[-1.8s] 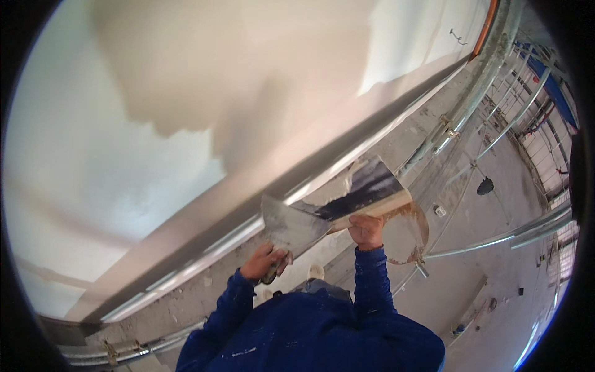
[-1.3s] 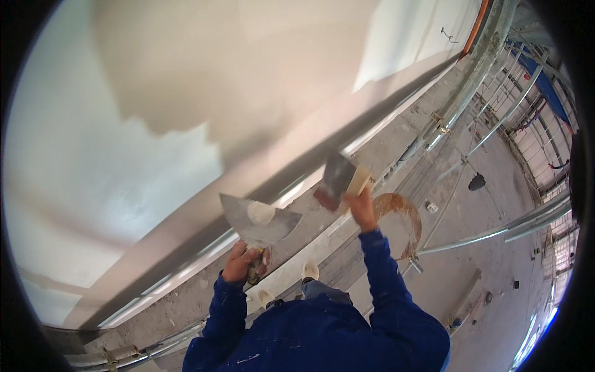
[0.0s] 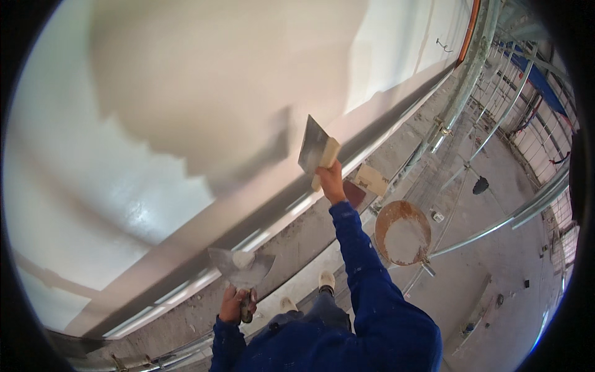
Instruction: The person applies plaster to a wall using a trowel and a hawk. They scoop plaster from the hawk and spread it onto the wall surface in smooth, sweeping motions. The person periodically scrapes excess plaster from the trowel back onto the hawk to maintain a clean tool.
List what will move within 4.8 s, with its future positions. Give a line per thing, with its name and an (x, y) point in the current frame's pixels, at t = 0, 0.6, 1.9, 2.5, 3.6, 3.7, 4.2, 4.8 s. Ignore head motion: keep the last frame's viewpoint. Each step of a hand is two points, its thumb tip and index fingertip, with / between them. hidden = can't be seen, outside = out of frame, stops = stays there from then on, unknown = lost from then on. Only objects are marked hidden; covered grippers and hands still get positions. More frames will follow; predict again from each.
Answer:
wide rectangular steel trowel with wooden grip: (317, 149) (301, 273) (371, 107) (334, 128) (318, 211) (350, 177) (369, 104) (315, 146)
triangular steel putty knife with dark handle: (242, 268) (252, 252) (280, 218) (244, 246) (264, 214) (262, 214) (269, 220) (253, 229)
left hand: (243, 290)/(249, 286) (253, 280)/(258, 283) (274, 236)/(277, 221) (251, 259)/(250, 257) (256, 231)/(268, 236) (255, 229)/(266, 234) (265, 232)/(272, 242) (248, 242)/(258, 249)
right hand: (316, 173)/(317, 157) (308, 282)/(310, 263) (366, 119)/(372, 112) (329, 149)/(337, 130) (324, 226)/(324, 210) (349, 194)/(356, 184) (364, 119)/(369, 109) (304, 166)/(318, 144)

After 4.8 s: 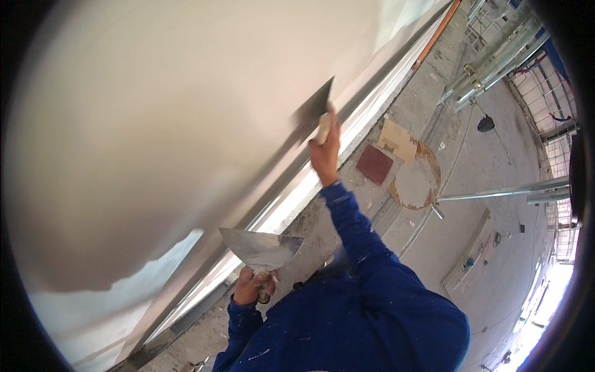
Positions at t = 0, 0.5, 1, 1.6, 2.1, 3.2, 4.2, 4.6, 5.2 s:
wide rectangular steel trowel with wooden grip: (324, 108) (331, 189) (356, 242) (391, 96) (374, 51) (354, 242) (396, 83) (382, 59) (383, 70)
triangular steel putty knife with dark handle: (261, 249) (263, 258) (290, 252) (269, 247) (269, 242) (304, 245) (269, 237) (271, 231) (274, 229)
left hand: (261, 275)/(273, 269) (263, 283)/(273, 277) (288, 282)/(296, 279) (271, 276)/(281, 267) (271, 270)/(280, 265) (303, 278)/(308, 275) (268, 253)/(264, 237) (269, 248)/(265, 231) (277, 245)/(273, 230)
right hand: (312, 137)/(330, 105) (334, 221)/(336, 200) (340, 258)/(335, 240) (383, 116)/(386, 111) (364, 75)/(376, 58) (354, 261)/(353, 235) (389, 97)/(390, 94) (375, 77)/(381, 67) (377, 90)/(382, 77)

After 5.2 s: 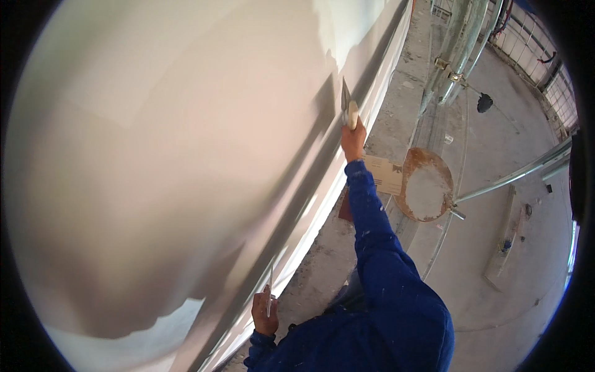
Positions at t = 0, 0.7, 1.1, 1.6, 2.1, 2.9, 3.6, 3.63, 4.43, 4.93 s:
wide rectangular steel trowel with wooden grip: (349, 105) (350, 107) (352, 75) (338, 98) (354, 77) (300, 165) (317, 264) (321, 266) (315, 290) (352, 129)
triangular steel putty knife with dark handle: (271, 288) (275, 284) (272, 287) (274, 283) (270, 287) (268, 299) (263, 316) (268, 314) (282, 294) (267, 300)
left hand: (276, 301)/(270, 289) (280, 302)/(274, 287) (277, 305)/(270, 291) (278, 303)/(273, 289) (277, 307)/(270, 294) (276, 318)/(269, 306) (268, 339)/(277, 340) (271, 339)/(281, 339) (270, 302)/(274, 290) (270, 314)/(264, 300)
right hand: (348, 129)/(351, 113) (352, 132)/(353, 117) (351, 100)/(352, 84) (348, 121)/(346, 103) (356, 99)/(357, 83) (306, 185)/(306, 161) (321, 291)/(317, 280) (327, 294)/(323, 281) (335, 291)/(324, 279) (352, 149)/(353, 143)

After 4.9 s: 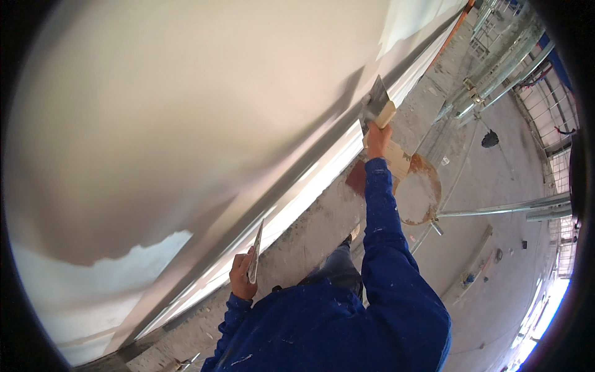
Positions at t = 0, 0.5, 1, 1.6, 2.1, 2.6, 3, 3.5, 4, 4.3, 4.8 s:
wide rectangular steel trowel with wooden grip: (377, 107) (351, 100) (247, 194) (347, 234) (352, 168) (369, 78) (330, 119) (252, 207) (350, 230) (316, 260) (364, 157)
triangular steel putty knife with dark handle: (256, 249) (254, 250) (221, 268) (273, 257) (242, 267) (245, 262) (244, 266) (235, 270) (269, 256) (259, 257) (251, 258)
left hand: (254, 266)/(252, 249) (255, 264)/(250, 252) (231, 282)/(229, 279) (265, 283)/(275, 286) (236, 295)/(252, 287) (243, 287)/(252, 288) (241, 289)/(251, 291) (234, 293)/(245, 291) (265, 283)/(272, 286) (256, 286)/(266, 284) (251, 284)/(260, 278)
right hand: (371, 124)/(373, 120) (341, 124)/(348, 109) (247, 211)/(257, 184) (334, 259)/(332, 247) (349, 193)/(355, 182) (359, 102)/(369, 86) (319, 144)/(333, 118) (258, 221)/(257, 198) (341, 253)/(343, 234) (319, 268)/(313, 248) (353, 182)/(356, 174)

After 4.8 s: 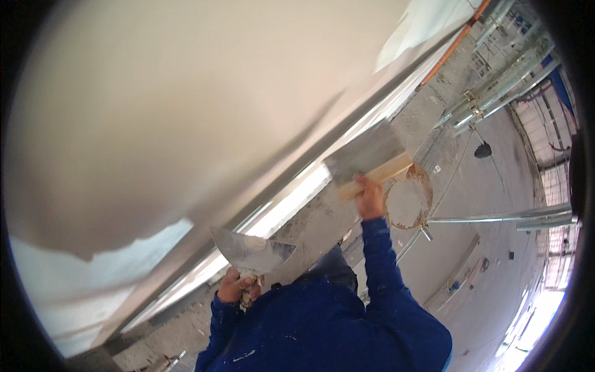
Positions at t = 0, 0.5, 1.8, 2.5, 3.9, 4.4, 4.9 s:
wide rectangular steel trowel with wooden grip: (367, 160) (394, 78) (332, 207) (333, 246) (383, 91) (356, 107) (385, 85)
triangular steel putty knife with dark handle: (251, 253) (258, 246) (245, 269) (256, 250) (258, 239) stops
left hand: (251, 280)/(260, 274) (257, 268)/(263, 269) (246, 296)/(252, 295) (266, 272)/(265, 258) (260, 250)/(257, 235) stops
right hand: (355, 183)/(359, 175) (381, 96)/(389, 86) (316, 249)/(315, 237) (341, 270)/(335, 247) (372, 108)/(379, 100) (351, 129)/(360, 112) (378, 106)/(386, 93)

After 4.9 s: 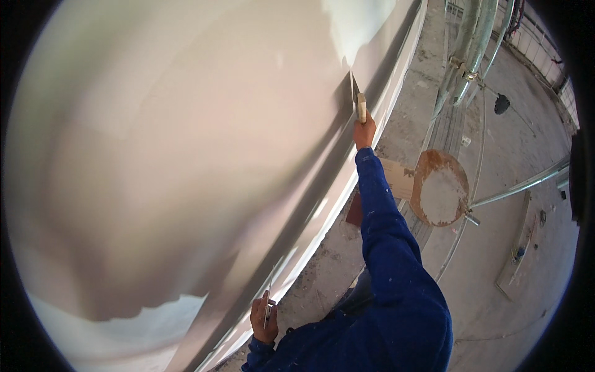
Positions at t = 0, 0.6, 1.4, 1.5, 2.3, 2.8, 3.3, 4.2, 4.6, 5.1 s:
wide rectangular steel trowel with wooden grip: (358, 98) (322, 154) (337, 255) (346, 271) (373, 140) (355, 99) (301, 196) (334, 290) (340, 299) (315, 304)
triangular steel putty knife with dark handle: (268, 299) (264, 303) (271, 313) (282, 311) (262, 313) (256, 304) (259, 316) (264, 313) (245, 319) (287, 307)
left hand: (274, 309)/(268, 294) (271, 316)/(264, 302) (270, 331)/(283, 334) (278, 329)/(291, 335) (262, 332)/(275, 327) (254, 324)/(267, 317) (258, 335)/(267, 323) (266, 332)/(277, 336) (260, 342)/(265, 336) (283, 306)/(279, 297)
right hand: (360, 122)/(363, 105) (324, 177)/(327, 154) (331, 289)/(329, 279) (346, 299)/(346, 285) (366, 162)/(371, 156) (351, 123)/(355, 109) (302, 218)/(307, 193) (334, 311)/(332, 292) (353, 316)/(347, 294) (330, 315)/(321, 298)

